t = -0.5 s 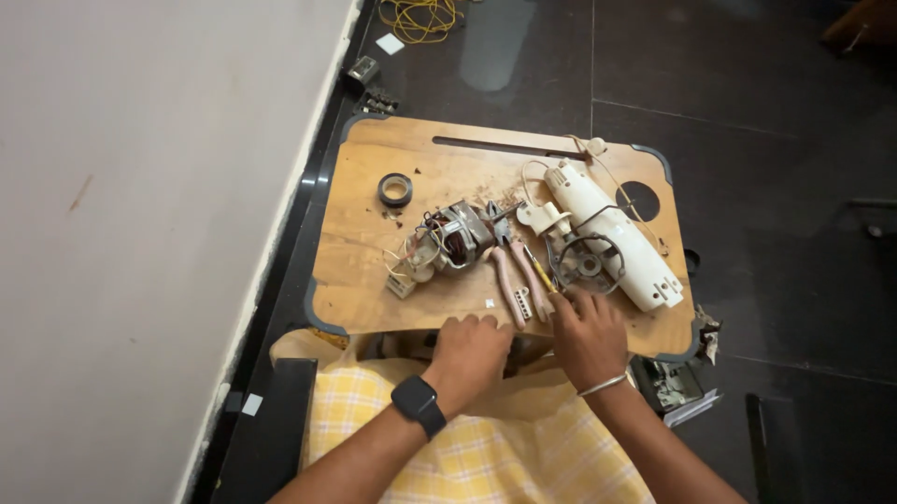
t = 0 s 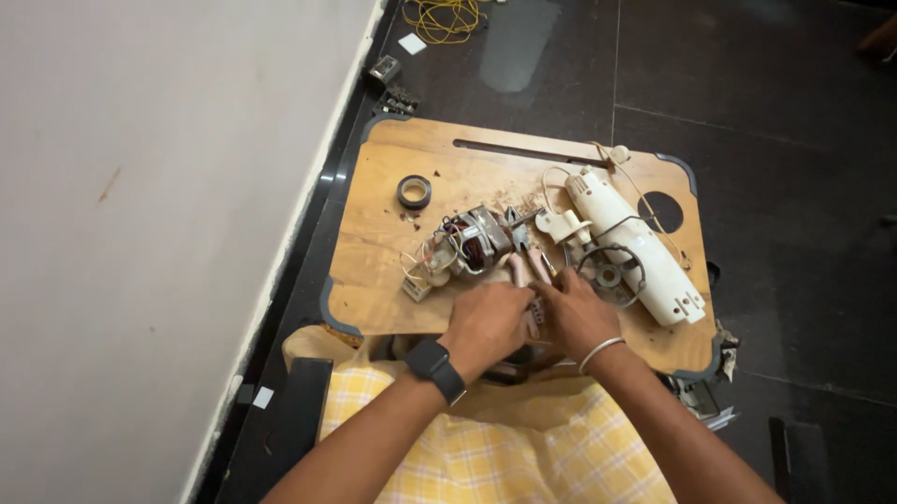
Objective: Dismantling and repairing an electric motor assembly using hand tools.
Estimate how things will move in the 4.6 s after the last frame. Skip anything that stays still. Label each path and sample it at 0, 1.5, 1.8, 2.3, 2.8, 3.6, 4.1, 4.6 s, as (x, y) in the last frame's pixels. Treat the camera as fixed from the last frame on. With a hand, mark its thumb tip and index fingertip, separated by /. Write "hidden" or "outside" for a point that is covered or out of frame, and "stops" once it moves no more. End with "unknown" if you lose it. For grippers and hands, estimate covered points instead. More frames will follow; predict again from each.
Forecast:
beige box capacitor with leads: (416, 286) (412, 300) (471, 357) (483, 379) (510, 346) (497, 334) (519, 342) (526, 355)
left hand: (519, 313)/(520, 311) (436, 315)/(409, 291) (482, 382)/(468, 331) (479, 401)/(474, 368) (485, 279)/(494, 271) (483, 275)/(495, 266) (478, 247)/(485, 244) (463, 234)/(473, 199)
right hand: (541, 326)/(534, 287) (466, 274)/(473, 203) (475, 286)/(478, 210) (481, 306)/(475, 306) (511, 283)/(504, 282) (538, 278)/(528, 285) (523, 269)/(514, 290) (581, 265)/(566, 286)

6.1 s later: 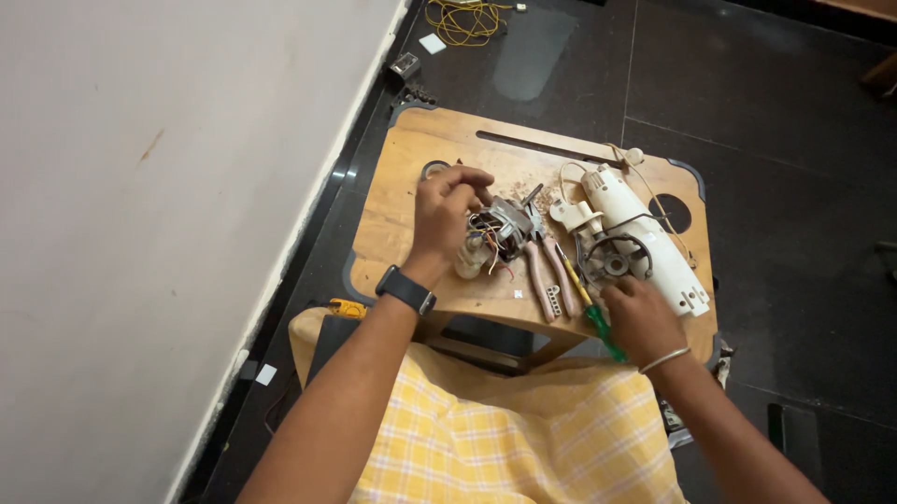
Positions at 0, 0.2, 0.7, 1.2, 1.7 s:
metal electric motor with wires: (498, 232) (502, 232) (506, 226) (507, 227) (548, 159)
left hand: (469, 192)/(493, 182) (477, 209)/(482, 193) (509, 269)/(472, 224) (500, 255)/(488, 200) (542, 223)/(507, 120)
right hand: (608, 307)/(605, 297) (597, 316)/(588, 296) (564, 280)/(559, 256) (524, 260)/(496, 200) (555, 216)/(551, 142)

